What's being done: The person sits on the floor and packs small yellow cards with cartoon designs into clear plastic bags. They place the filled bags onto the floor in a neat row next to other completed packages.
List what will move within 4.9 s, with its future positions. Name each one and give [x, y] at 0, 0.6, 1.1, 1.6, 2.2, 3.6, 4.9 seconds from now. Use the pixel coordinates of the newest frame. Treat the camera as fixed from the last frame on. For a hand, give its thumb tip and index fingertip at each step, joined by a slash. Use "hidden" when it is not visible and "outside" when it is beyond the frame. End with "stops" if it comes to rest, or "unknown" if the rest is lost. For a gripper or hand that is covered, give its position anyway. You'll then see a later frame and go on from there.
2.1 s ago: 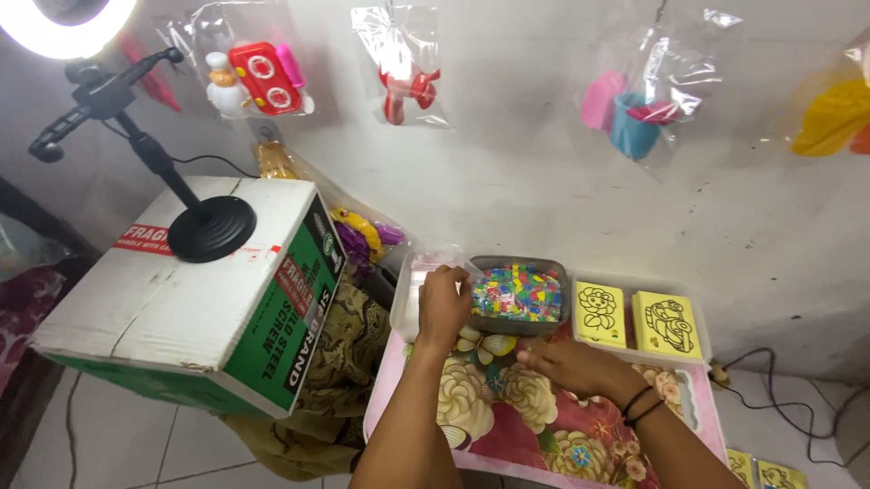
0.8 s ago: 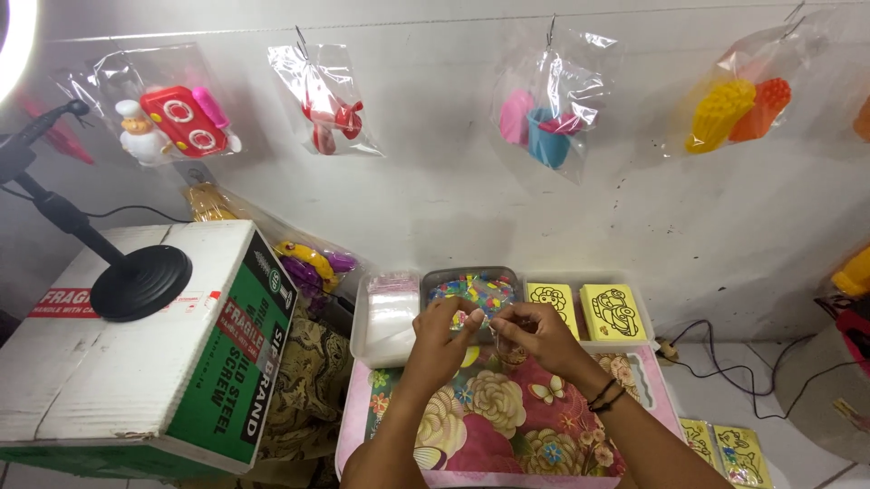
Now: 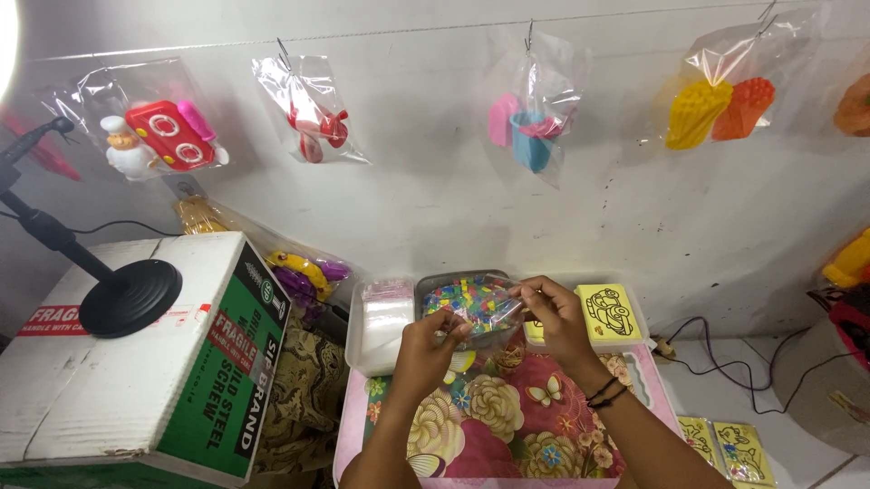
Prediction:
clear plastic bag: [487, 316] [494, 321] [500, 333] [491, 325] [495, 326] [482, 323] [490, 327]
yellow card with flower cartoon: [536, 326] [536, 326] [536, 326] [536, 326] [536, 326] [534, 284] [551, 311]
yellow card with fish cartoon: hidden hidden hidden hidden hidden [560, 261] [549, 307]
right hand: [525, 289]/[513, 295] [547, 285]/[509, 289] [554, 295]/[521, 339] [584, 265]/[526, 275] [559, 316]/[578, 332] [559, 300]/[583, 247] [573, 313]/[572, 301]

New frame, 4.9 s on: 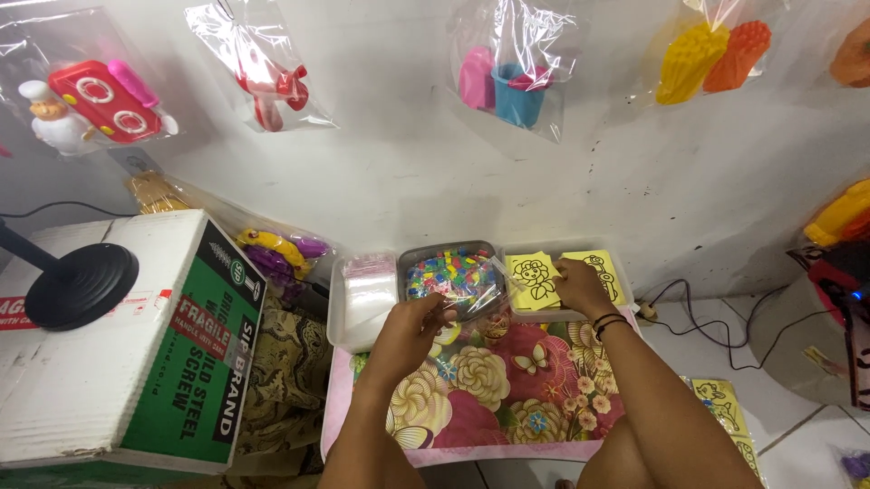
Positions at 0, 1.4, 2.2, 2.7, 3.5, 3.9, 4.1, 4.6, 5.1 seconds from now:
clear plastic bag: [470, 299] [463, 294] [457, 289] [457, 288] [455, 303] [455, 320] stops
yellow card with flower cartoon: [533, 280] [524, 229] [518, 233] [516, 239] [497, 260] [481, 276] [479, 278] [473, 288] [470, 295]
yellow card with fish cartoon: [531, 274] [504, 299] stops
left hand: [442, 318]/[450, 311] [440, 312]/[445, 306] [443, 303]/[450, 300] [435, 297]/[444, 293] stops
right hand: [555, 280]/[554, 267] [555, 244]/[572, 225] [551, 244]/[566, 228] [552, 244]/[564, 229] [534, 252]/[544, 236] [523, 259]/[528, 248] [521, 261]/[523, 251] [514, 265]/[513, 256] [514, 266]/[504, 262]

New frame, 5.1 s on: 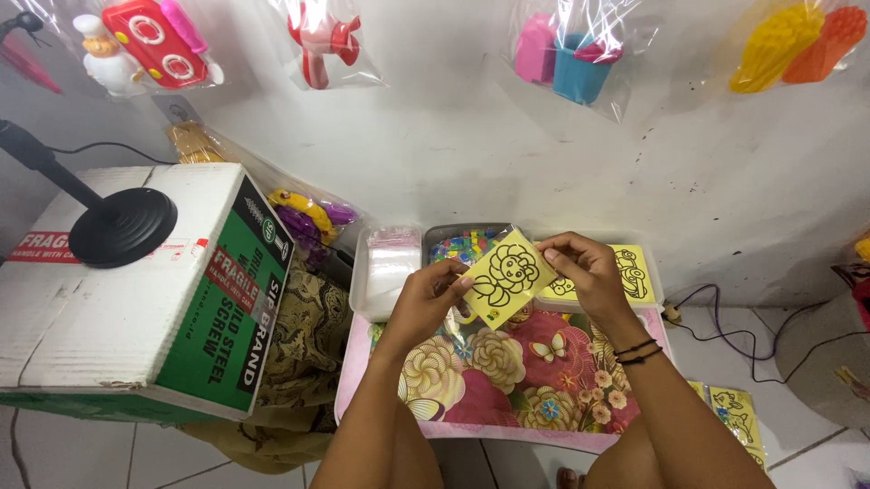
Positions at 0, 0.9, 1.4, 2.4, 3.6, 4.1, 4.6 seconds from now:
clear plastic bag: [485, 299] [490, 295] [490, 297] [473, 278] stops
yellow card with flower cartoon: [506, 277] [494, 293] [480, 305] [466, 284] [470, 289] [468, 287] [467, 282]
left hand: [466, 280]/[473, 277] [469, 282]/[474, 277] [469, 282]/[476, 279] [454, 266]/[454, 262] stops
right hand: [549, 253]/[539, 248] [539, 265]/[528, 271] [526, 278]/[515, 284] [509, 330]/[509, 311] [525, 310]/[521, 311] [521, 286]/[514, 281] [477, 340]/[474, 341]

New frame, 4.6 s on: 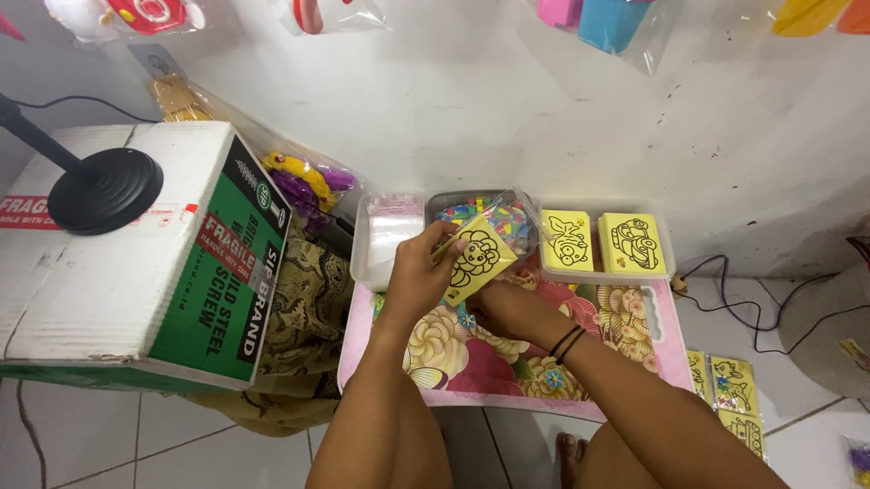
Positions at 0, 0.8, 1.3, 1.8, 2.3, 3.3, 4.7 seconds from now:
clear plastic bag: [481, 253] [483, 253] [484, 253] [486, 255] [484, 256] [477, 248] [503, 294]
yellow card with flower cartoon: [474, 258] [476, 259] [476, 260] [478, 262] [476, 262] [474, 256] [495, 298]
left hand: [462, 242]/[462, 234] [464, 243]/[463, 236] [464, 245]/[464, 236] [464, 244]/[464, 237] [465, 245]/[464, 238] [460, 237]/[458, 230] [493, 311]/[494, 263]
right hand: [482, 318]/[478, 318] [484, 316]/[483, 316] [495, 322]/[492, 318] [499, 330]/[499, 328] [483, 328]/[482, 329] [510, 284]/[501, 281] [530, 298]/[517, 290]

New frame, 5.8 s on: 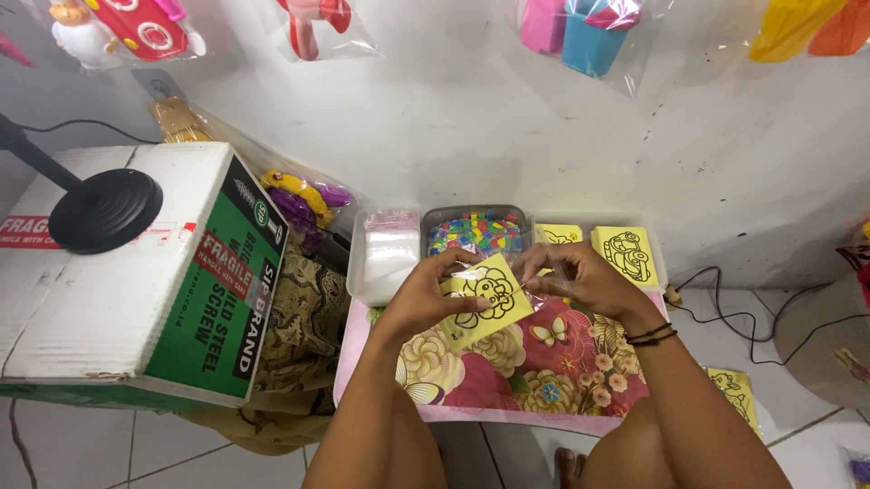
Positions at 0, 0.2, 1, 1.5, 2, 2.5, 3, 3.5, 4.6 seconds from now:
clear plastic bag: [493, 296] [494, 295] [485, 282] [483, 279] [483, 276] [482, 278] [457, 256] [447, 245] [455, 253]
yellow card with flower cartoon: [484, 300] [484, 299] [480, 289] [477, 286] [477, 283] [475, 284] [453, 264] [444, 256] [451, 263]
left hand: [481, 308]/[477, 264] [481, 307]/[477, 263] [475, 295]/[468, 260] [477, 287]/[467, 255] [476, 287]/[467, 256] [475, 288]/[467, 257] [460, 271]/[442, 243] [449, 260]/[428, 232] [454, 272]/[437, 245]
right hand: [532, 283]/[529, 280] [531, 286]/[528, 283] [549, 245]/[512, 273] [548, 246]/[506, 273] [544, 239]/[507, 263] [535, 248]/[501, 271] [550, 228]/[530, 235] [526, 255]/[516, 252] [514, 248]/[512, 244]

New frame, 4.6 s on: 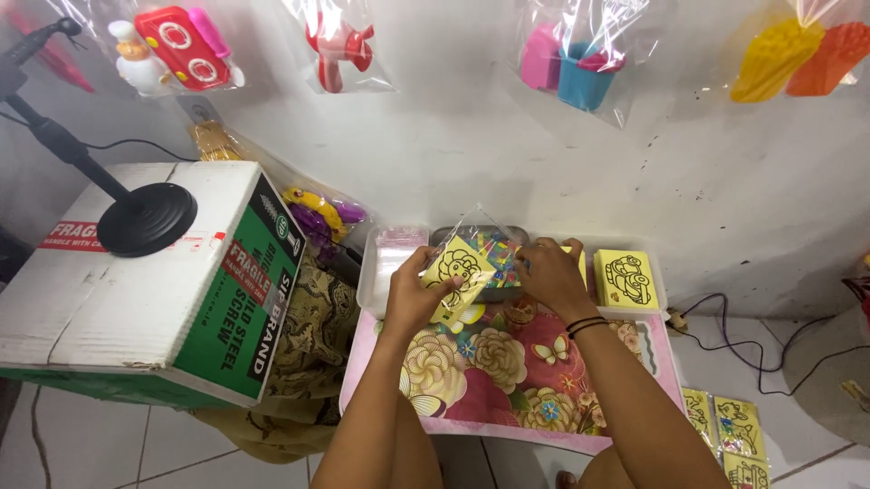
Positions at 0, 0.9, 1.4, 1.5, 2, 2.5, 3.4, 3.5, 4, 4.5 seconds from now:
clear plastic bag: [462, 266] [497, 304] [498, 312] [498, 314] [498, 320] [501, 319] [511, 304] stops
yellow card with flower cartoon: [458, 276] [487, 310] [487, 317] [486, 319] [485, 325] [487, 322] [497, 305] stops
small multicolored packet strip: [518, 259] [524, 280] [510, 296] [510, 298] [508, 307] [502, 308] [506, 288] stops
left hand: [461, 283]/[446, 259] [480, 314]/[475, 283] [488, 310]/[484, 299] [486, 308]/[482, 299] [486, 312]/[485, 304] [491, 315]/[487, 292] [493, 300]/[486, 291] stops
right hand: [519, 264]/[518, 260] [540, 274]/[530, 252] [525, 295]/[523, 269] [523, 299]/[520, 272] [514, 307]/[514, 282] [514, 308]/[517, 302] [516, 288]/[530, 290] [516, 291]/[530, 291] [526, 292]/[524, 288] [522, 291]/[520, 287]

